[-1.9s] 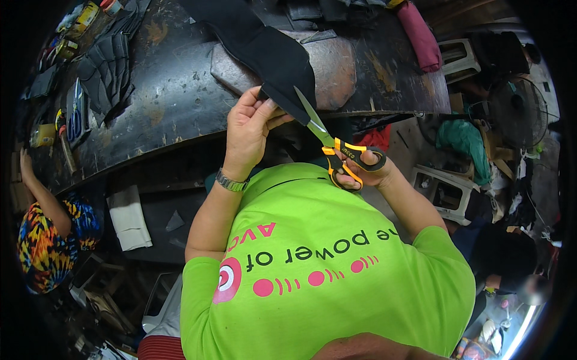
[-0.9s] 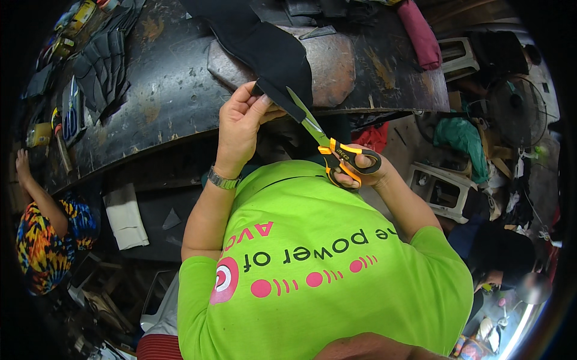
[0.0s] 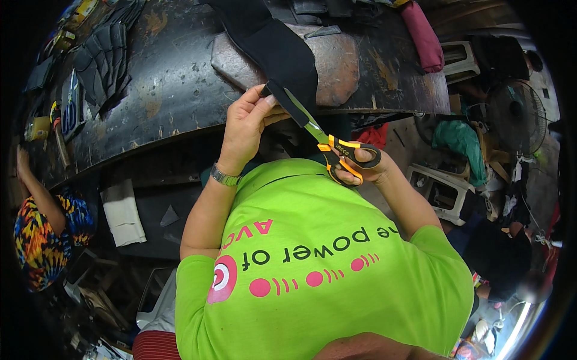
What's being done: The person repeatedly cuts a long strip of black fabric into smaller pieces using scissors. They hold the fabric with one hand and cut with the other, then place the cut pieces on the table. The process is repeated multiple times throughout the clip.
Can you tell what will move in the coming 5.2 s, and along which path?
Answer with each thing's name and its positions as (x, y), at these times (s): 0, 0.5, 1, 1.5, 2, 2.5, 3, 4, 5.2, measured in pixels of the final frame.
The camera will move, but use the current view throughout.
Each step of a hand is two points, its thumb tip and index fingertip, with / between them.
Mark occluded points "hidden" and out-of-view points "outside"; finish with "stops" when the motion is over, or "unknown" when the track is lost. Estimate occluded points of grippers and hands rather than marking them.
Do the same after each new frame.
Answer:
orange and black scissors: (327, 142) (324, 138) (326, 142) (322, 143) (398, 80) (401, 75) stops
long black fabric strip: (264, 41) (266, 43) (266, 42) (267, 44) (267, 43) (282, 52) (281, 103) (306, 142) (313, 142)
left hand: (269, 97)/(281, 87) (271, 100)/(284, 90) (274, 100)/(285, 91) (274, 103)/(284, 92) (274, 104)/(283, 93) (297, 123)/(306, 117) (251, 76)/(245, 75) (258, 108)/(271, 101) (259, 108)/(261, 105)
right hand: (364, 150)/(323, 156) (359, 145)/(317, 151) (359, 147)/(320, 153) (345, 152)/(322, 154) (400, 98)/(410, 95) (329, 88)/(325, 75) (333, 122)/(332, 109) (270, 99)/(269, 105) (280, 108)/(286, 101)

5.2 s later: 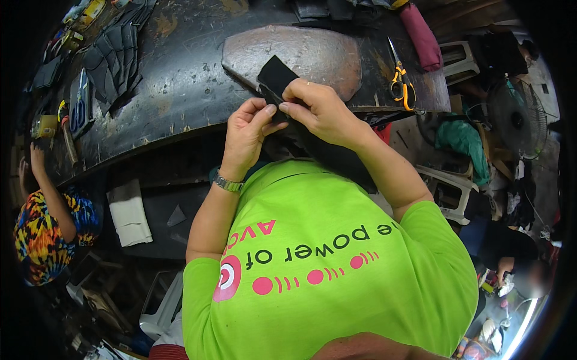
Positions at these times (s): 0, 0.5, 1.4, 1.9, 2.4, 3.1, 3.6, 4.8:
orange and black scissors: (399, 73) (400, 75) (323, 134) (320, 125) (315, 123) (313, 124) (310, 112) (395, 69)
long black fabric strip: (320, 137) (323, 101) (322, 75) (322, 78) (320, 73) (326, 84) (328, 84) (314, 50)
left hand: (267, 106)/(269, 103) (262, 90)/(266, 80) (259, 78)/(259, 69) (261, 81)/(266, 70) (261, 84)/(265, 73) (267, 90)/(271, 80) (271, 93)/(276, 82) (231, 67)/(252, 51)
right hand: (288, 105)/(293, 98) (399, 95)/(411, 96) (348, 154)/(321, 150) (359, 135)/(320, 140) (350, 134)/(303, 135) (344, 134)/(306, 140) (341, 120)/(309, 132) (337, 107)/(328, 51)

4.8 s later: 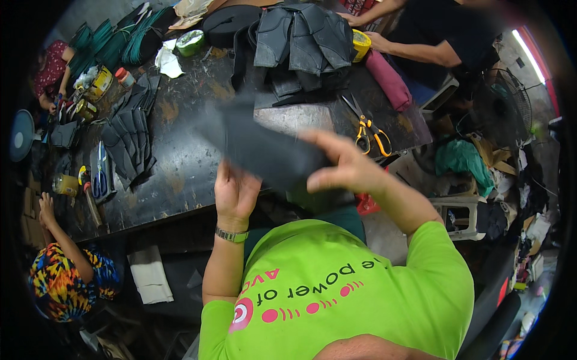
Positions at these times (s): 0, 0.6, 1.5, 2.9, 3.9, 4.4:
long black fabric strip: (270, 151) (289, 33) (290, 36) hidden hidden hidden
long black fabric strip: hidden hidden (102, 120) (230, 129) (226, 137) (225, 139)
left hand: (226, 155)/(242, 139) (196, 172)/(199, 166) (107, 133)/(95, 126) (259, 176)/(264, 175) (269, 180)/(274, 179) (271, 181)/(274, 177)
right hand: (309, 179)/(297, 132) (286, 32)/(296, 13) (242, 177)/(233, 188) (289, 181)/(284, 171) (279, 172)/(283, 168) (291, 183)/(289, 175)

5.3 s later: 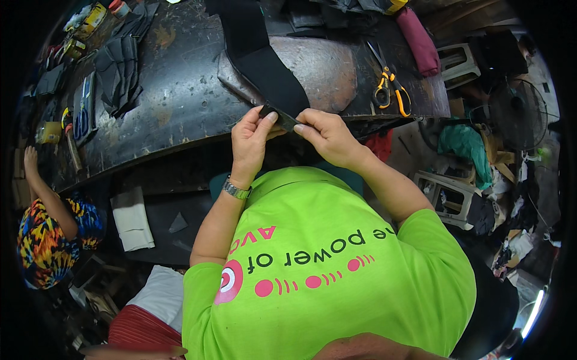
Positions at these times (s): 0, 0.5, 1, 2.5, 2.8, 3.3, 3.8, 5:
orange and black scissors: (387, 76) (387, 76) (391, 79) (391, 83) (392, 83) (374, 131) (327, 141) (330, 144)
long black fabric strip: (252, 54) (260, 50) (262, 47) (260, 45) (259, 45) (255, 39) (254, 44) (249, 44)
left hand: (271, 114)/(277, 109) (259, 110)/(266, 105) (267, 100)/(275, 92) (276, 96)/(281, 88) (275, 94)/(280, 86) (258, 77)/(263, 69) (260, 87)/(267, 79) (258, 87)/(264, 78)
right hand: (298, 131)/(301, 129) (313, 127)/(326, 122) (387, 98)/(402, 96) (394, 91)/(404, 87) (396, 103)/(408, 101) (381, 155)/(362, 135) (357, 155)/(321, 160) (364, 152)/(327, 163)

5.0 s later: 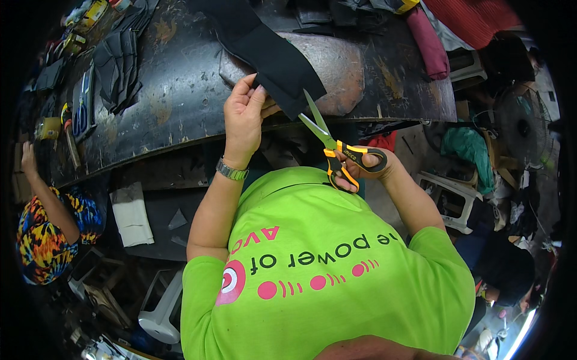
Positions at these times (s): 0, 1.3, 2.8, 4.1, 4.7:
orange and black scissors: (335, 148) (334, 145) (326, 148) (324, 154) (327, 155)
left hand: (261, 85)/(268, 76) (266, 87)/(274, 79) (276, 111)/(279, 103) (249, 97)/(259, 86) (253, 99)/(263, 87)
right hand: (370, 157)/(331, 166) (371, 149)/(323, 158) (360, 151)/(316, 160) (349, 165)/(317, 163) (356, 164)/(321, 166)

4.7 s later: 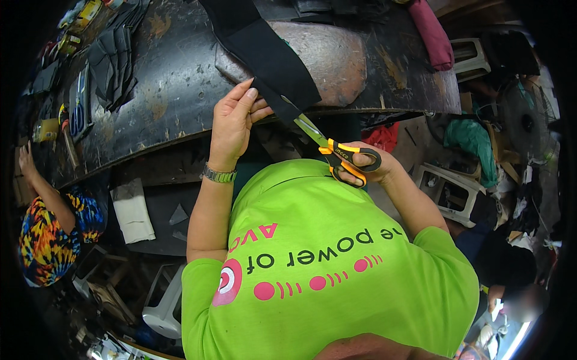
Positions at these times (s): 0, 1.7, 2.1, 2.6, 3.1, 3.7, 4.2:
orange and black scissors: (328, 148) (313, 135) (308, 137) (407, 79) (411, 74) stops
long black fabric strip: (245, 34) (258, 39) (259, 39) (260, 35) (281, 57) (288, 91) (315, 128)
narrow black fabric offcut: hidden hidden hidden (276, 112) (295, 154) hidden hidden
left hand: (251, 90)/(260, 78) (260, 94)/(272, 86) (259, 95)/(270, 86) (262, 93)/(274, 85) (304, 133)/(312, 134) (238, 68)/(235, 57) (277, 96)/(271, 79)
right hand: (358, 156)/(322, 158) (346, 138)/(311, 151) (330, 149)/(308, 146) (409, 98)/(422, 98) (298, 62)/(296, 25) (312, 89)/(298, 54) (270, 69)/(266, 60)

